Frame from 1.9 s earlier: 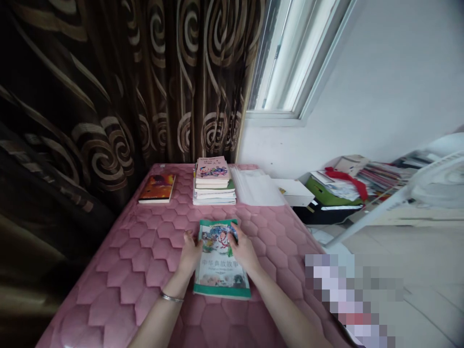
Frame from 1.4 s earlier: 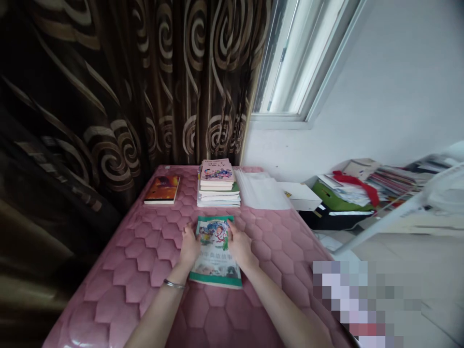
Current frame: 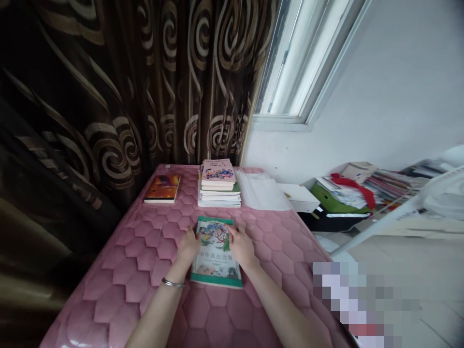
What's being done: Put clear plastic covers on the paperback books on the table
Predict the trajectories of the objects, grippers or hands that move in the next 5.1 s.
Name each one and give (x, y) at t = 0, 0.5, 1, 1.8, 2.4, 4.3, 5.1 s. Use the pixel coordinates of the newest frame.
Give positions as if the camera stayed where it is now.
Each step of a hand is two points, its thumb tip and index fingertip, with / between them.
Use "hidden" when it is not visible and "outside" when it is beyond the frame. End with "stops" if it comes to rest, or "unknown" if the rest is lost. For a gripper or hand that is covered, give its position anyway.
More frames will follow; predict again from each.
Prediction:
green illustrated paperback book: (215, 250) (216, 249) (215, 246) (218, 239) (214, 234) (211, 240) (209, 243)
clear plastic book cover: (215, 250) (216, 249) (215, 246) (218, 239) (215, 234) (211, 240) (209, 242)
left hand: (197, 232)/(194, 227) (199, 230)/(200, 234) (198, 227)/(199, 232) (197, 227)/(201, 229) (190, 229)/(195, 228) (213, 243)/(207, 227) (185, 231)/(187, 233)
right hand: (232, 233)/(226, 225) (233, 232)/(228, 224) (233, 228)/(230, 233) (238, 221)/(233, 226) (234, 217)/(230, 223) (220, 235)/(225, 238) (211, 261)/(208, 261)

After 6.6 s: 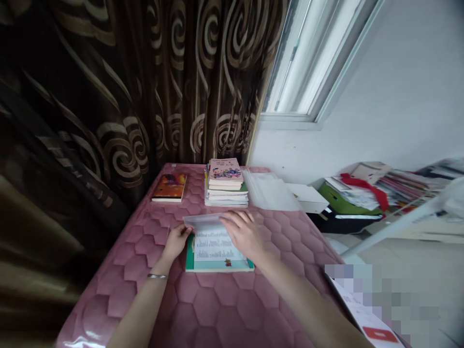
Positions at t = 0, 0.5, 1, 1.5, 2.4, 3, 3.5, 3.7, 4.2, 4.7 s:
green illustrated paperback book: (219, 250) (216, 247) (215, 247) (217, 246) (217, 247) (217, 247) (220, 248) (220, 244) (217, 229) (217, 233)
clear plastic book cover: (210, 225) (213, 211) (215, 210) (218, 211) (218, 211) (218, 211) (218, 211) (218, 211) (216, 203) (215, 196)
left hand: (193, 227)/(194, 229) (192, 211)/(192, 212) (189, 222)/(192, 219) (201, 267)/(205, 253) (195, 270)/(205, 257) (196, 265)/(202, 259) (193, 231)/(194, 231) (190, 223)/(185, 219) unknown
right hand: (226, 225)/(218, 221) (228, 269)/(220, 262) (228, 266)/(221, 264) (231, 260)/(229, 264) (237, 268)/(230, 261) (239, 263)/(231, 266) (245, 235)/(243, 226) (243, 224)/(241, 225) (237, 210)/(239, 201) (237, 215)/(234, 209)

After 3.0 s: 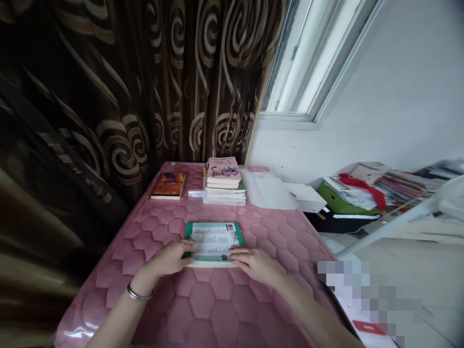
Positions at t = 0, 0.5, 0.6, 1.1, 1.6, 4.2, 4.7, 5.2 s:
green illustrated paperback book: (213, 244) (216, 244) (216, 240) (214, 226) (214, 230) (216, 251) (214, 263) (216, 276)
clear plastic book cover: (214, 209) (214, 209) (214, 209) (213, 201) (212, 194) (211, 214) (209, 215) (210, 224)
left hand: (192, 260)/(199, 255) (190, 228)/(191, 228) (187, 220)/(182, 216) unknown
right hand: (234, 259)/(227, 261) (240, 232)/(239, 224) (239, 222)/(238, 222) (234, 208)/(236, 199) (233, 213)/(231, 207) (234, 223)/(244, 213) (198, 245)/(195, 227) (198, 272)/(197, 246)

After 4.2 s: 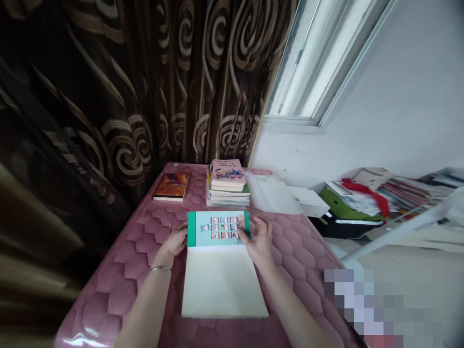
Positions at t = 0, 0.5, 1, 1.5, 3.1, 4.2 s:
green illustrated paperback book: (221, 256) (220, 269) (222, 282) (222, 278) stops
clear plastic book cover: (218, 217) (216, 219) (217, 228) stops
left hand: (197, 228)/(198, 224) (198, 230)/(197, 227) (192, 221)/(198, 222) (196, 226)/(195, 228) (199, 239)/(193, 228) (198, 242)/(191, 231)
right hand: (240, 227)/(250, 217) (203, 250)/(201, 230) (203, 278)/(201, 250) (203, 266)/(203, 243) (239, 245)/(245, 228) unknown

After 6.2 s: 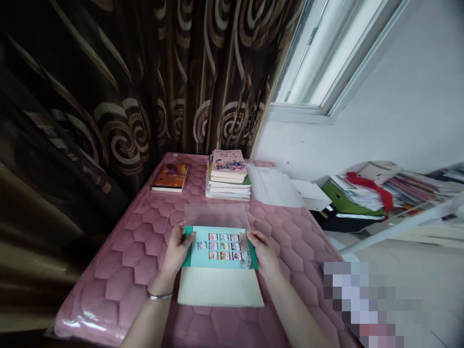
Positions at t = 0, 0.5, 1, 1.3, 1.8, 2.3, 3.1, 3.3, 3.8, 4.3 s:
right hand: (246, 232)/(247, 235) (249, 235)/(249, 236) (249, 232)/(252, 228) (250, 230)/(260, 229) (250, 234)/(248, 235) (248, 230)/(247, 236) (247, 233)/(247, 242) (248, 232)/(248, 242) (247, 236)/(244, 242) (247, 236)/(244, 243)

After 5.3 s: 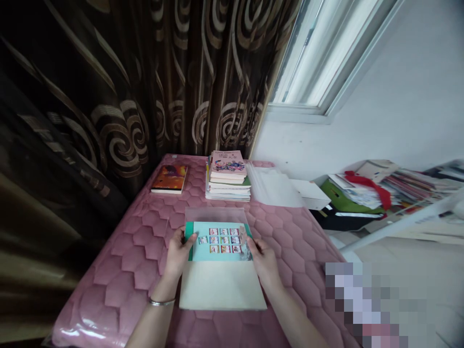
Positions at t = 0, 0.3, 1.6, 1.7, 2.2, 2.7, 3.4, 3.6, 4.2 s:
left hand: (196, 234)/(193, 229) (197, 234)/(193, 229) (196, 235)/(191, 228) (195, 235)/(189, 229) (190, 233)/(188, 242) stops

